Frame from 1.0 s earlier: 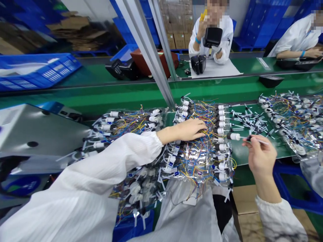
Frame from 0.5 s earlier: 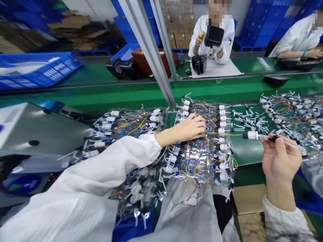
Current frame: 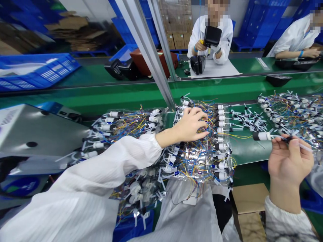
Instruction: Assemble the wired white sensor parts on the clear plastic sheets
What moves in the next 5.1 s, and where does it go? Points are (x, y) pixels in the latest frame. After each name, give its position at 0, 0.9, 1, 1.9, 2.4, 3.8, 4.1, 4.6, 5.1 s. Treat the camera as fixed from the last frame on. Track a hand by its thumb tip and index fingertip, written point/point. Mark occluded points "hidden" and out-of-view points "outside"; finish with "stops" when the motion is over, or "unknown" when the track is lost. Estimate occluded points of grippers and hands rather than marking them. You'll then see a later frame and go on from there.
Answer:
white sensor with yellow wires: (263, 136) (265, 138) (263, 138) (256, 141) (260, 132) hidden (255, 151) (286, 151) outside
white sensor with yellow wires: hidden hidden hidden hidden hidden (246, 145) (244, 146) (245, 136) (258, 142)
left hand: (209, 134)/(205, 130) (213, 132)/(209, 133) (213, 134)/(208, 135) (212, 127)/(210, 129) (224, 105)/(222, 108) (249, 133)/(255, 130) (252, 133)/(256, 131) (254, 118)/(256, 113) (244, 120)/(251, 122)
right hand: (294, 139)/(295, 139) (297, 143)/(299, 143) (294, 143)/(295, 142) (283, 144)/(286, 143) (281, 141)/(283, 139) (251, 136)/(249, 133) (252, 135)/(246, 135) outside/(318, 142) outside

